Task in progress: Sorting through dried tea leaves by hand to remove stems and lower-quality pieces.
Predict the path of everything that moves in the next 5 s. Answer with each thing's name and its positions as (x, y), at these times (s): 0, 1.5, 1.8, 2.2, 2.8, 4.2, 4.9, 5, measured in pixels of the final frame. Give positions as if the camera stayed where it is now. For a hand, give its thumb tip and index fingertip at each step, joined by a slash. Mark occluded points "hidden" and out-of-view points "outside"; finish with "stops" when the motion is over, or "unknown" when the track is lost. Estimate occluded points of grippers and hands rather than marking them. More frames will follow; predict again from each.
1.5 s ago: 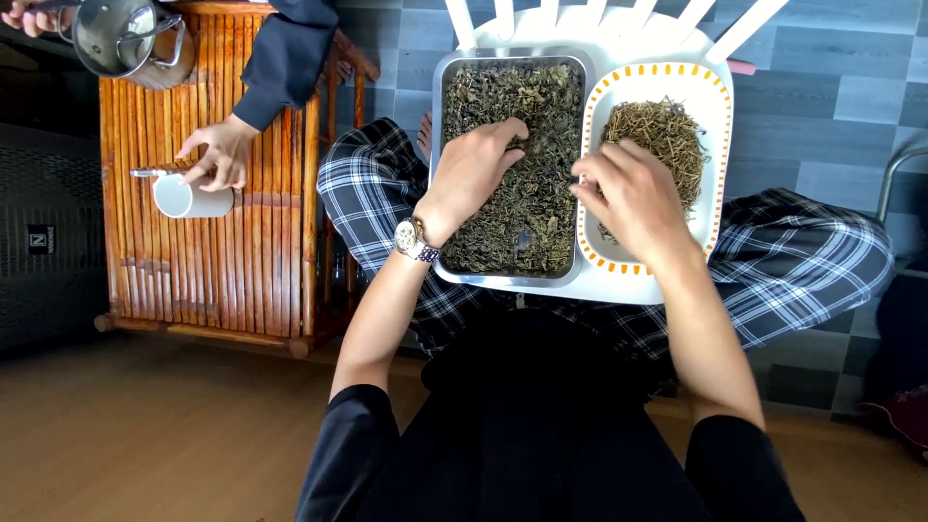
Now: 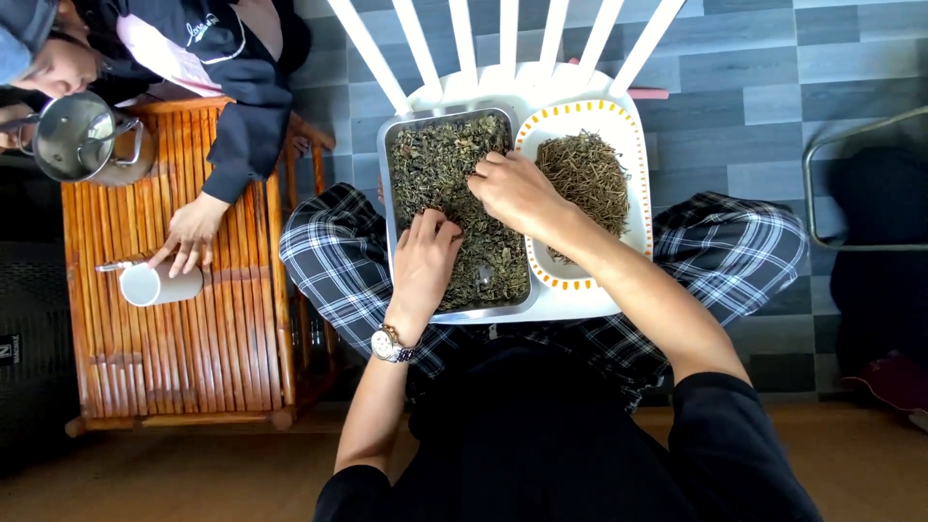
left hand: (459, 239)/(454, 236) (478, 208)/(474, 192) (472, 206)/(468, 192) (475, 191)/(479, 185) (470, 218)/(478, 204) (517, 289)/(503, 224) (468, 248)/(485, 233) (457, 232)/(481, 217)
right hand: (487, 198)/(482, 192) (516, 184)/(520, 177) (517, 186)/(519, 180) (519, 187)/(516, 175) (521, 194)/(521, 183) (517, 196)/(517, 187) (518, 200)/(522, 192) (516, 201)/(523, 193)

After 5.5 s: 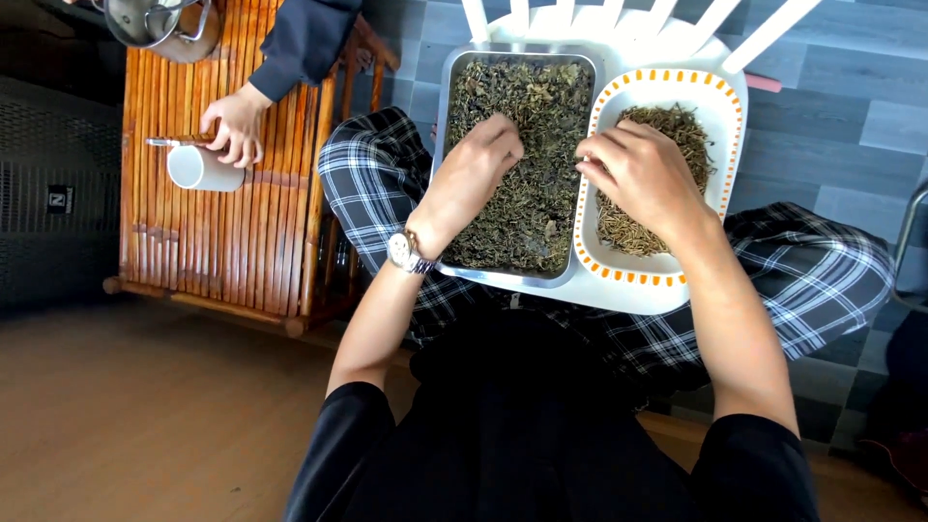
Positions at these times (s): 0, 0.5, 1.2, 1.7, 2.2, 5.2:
left hand: (515, 157)/(521, 153) (507, 194)/(503, 186) (520, 194)/(518, 198) (538, 202)/(536, 205) (539, 208)/(538, 213) (549, 220)/(544, 219)
right hand: (579, 163)/(585, 161) (571, 165)/(580, 165) (558, 189)/(560, 185) (543, 199)/(551, 197) (553, 199)/(559, 203) unknown

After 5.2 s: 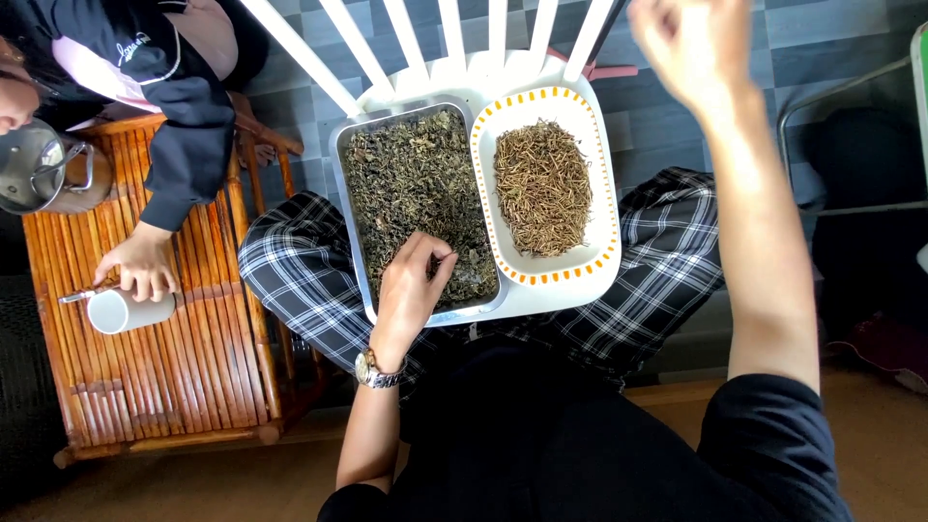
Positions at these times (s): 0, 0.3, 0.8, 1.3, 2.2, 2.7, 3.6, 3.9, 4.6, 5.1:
small dried tea stem: hidden hidden hidden hidden hidden hidden (432, 244) (434, 250) (432, 250) (458, 243)
left hand: (453, 256)/(448, 257) (491, 232)/(492, 237) (496, 226)/(483, 229) (456, 264)/(414, 213) (455, 264)/(415, 221) (451, 246)/(426, 214) (429, 248)/(431, 245) (433, 251)/(431, 243) (426, 250)/(427, 250) (422, 250)/(418, 243)

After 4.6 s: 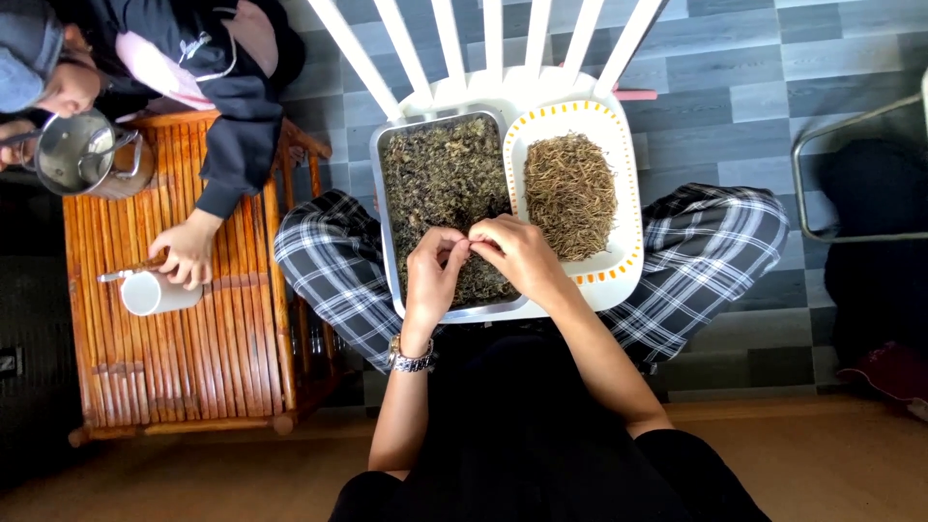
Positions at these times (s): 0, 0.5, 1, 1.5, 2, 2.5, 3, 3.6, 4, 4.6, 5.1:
small dried tea stem: (470, 241) (495, 235) hidden hidden hidden hidden hidden hidden hidden hidden hidden
small dried tea stem: hidden hidden hidden hidden (494, 256) (498, 260) (587, 215) hidden hidden hidden hidden
left hand: (465, 240)/(465, 240) (460, 241)/(456, 233) (473, 242)/(466, 239) (473, 240)/(464, 248) (494, 257)/(485, 258) (508, 269)/(493, 265) (442, 245)/(439, 244) (463, 245)/(457, 241) (457, 237)/(452, 240) (467, 241)/(463, 243) (451, 253)/(462, 240)
right hand: (472, 241)/(472, 240) (498, 235)/(492, 231) (576, 218)/(563, 221) (571, 226)/(566, 224) (506, 250)/(508, 250) (499, 261)/(506, 267) (585, 221)/(587, 207) (551, 231)/(551, 224) (483, 246)/(482, 244) (504, 232)/(504, 231) (581, 223)/(585, 221)

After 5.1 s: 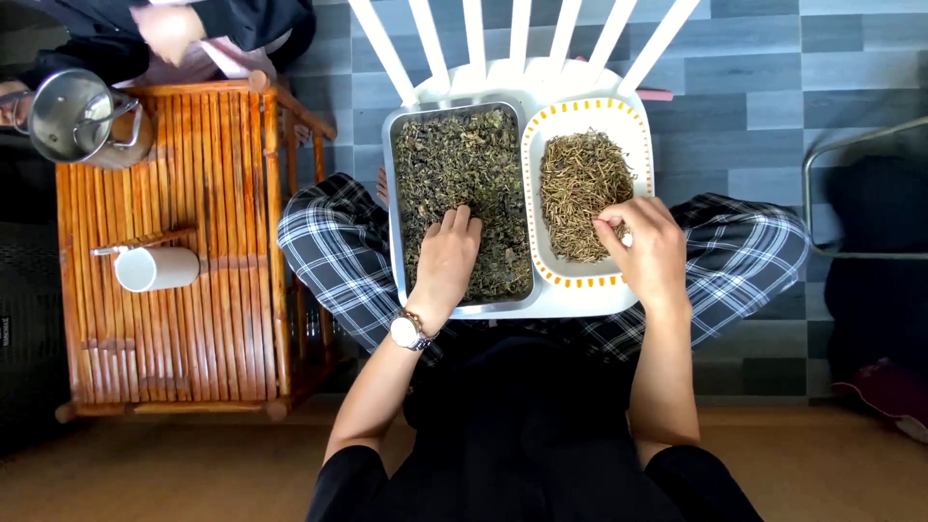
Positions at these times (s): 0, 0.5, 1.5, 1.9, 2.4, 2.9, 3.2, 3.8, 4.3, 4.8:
small dried tea stem: hidden hidden (486, 242) (482, 242) (490, 247) (492, 246) (552, 232) hidden hidden hidden
left hand: (459, 246)/(470, 233) (478, 239)/(473, 240) (487, 246)/(487, 241) (484, 244)/(479, 243) (486, 257)/(490, 252) (483, 248)/(487, 247) (481, 250)/(476, 237) (470, 281)/(463, 233) (449, 239)/(469, 222) (452, 195)/(465, 171)
right hand: (596, 222)/(600, 221) (551, 234)/(550, 233) (485, 238)/(494, 246) (488, 239)/(490, 244) (491, 248)/(493, 251) (499, 245)/(498, 246) (551, 237)/(550, 232) (599, 229)/(600, 231) stops

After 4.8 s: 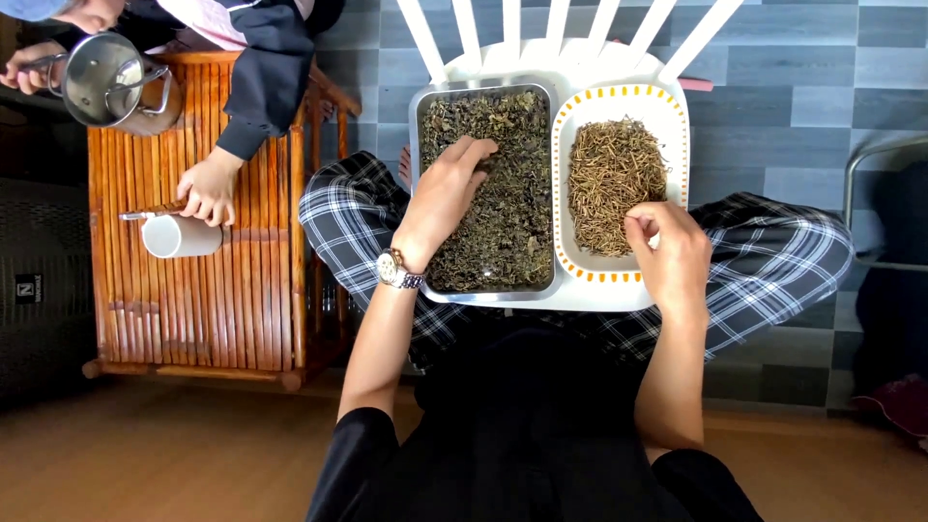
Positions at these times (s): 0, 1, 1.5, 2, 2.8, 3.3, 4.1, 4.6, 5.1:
small dried tea stem: hidden hidden (509, 221) (508, 230) (553, 229) hidden hidden hidden hidden
small dried tea stem: hidden hidden hidden hidden hidden hidden hidden (466, 169) (508, 239)
left hand: (481, 177)/(496, 153) (482, 188)/(488, 183) (499, 226)/(508, 220) (502, 235)/(507, 232) (510, 240)/(507, 239) (525, 234)/(503, 191) (472, 166)/(464, 163) (470, 170)/(455, 177) (508, 243)/(507, 243)
right hand: (629, 219)/(630, 221) (617, 218)/(616, 219) (527, 229)/(527, 229) (510, 229)/(514, 232) (558, 228)/(556, 226) (632, 215)/(634, 211) (619, 216)/(619, 216) (616, 218)/(618, 216) (547, 241)/(552, 239)

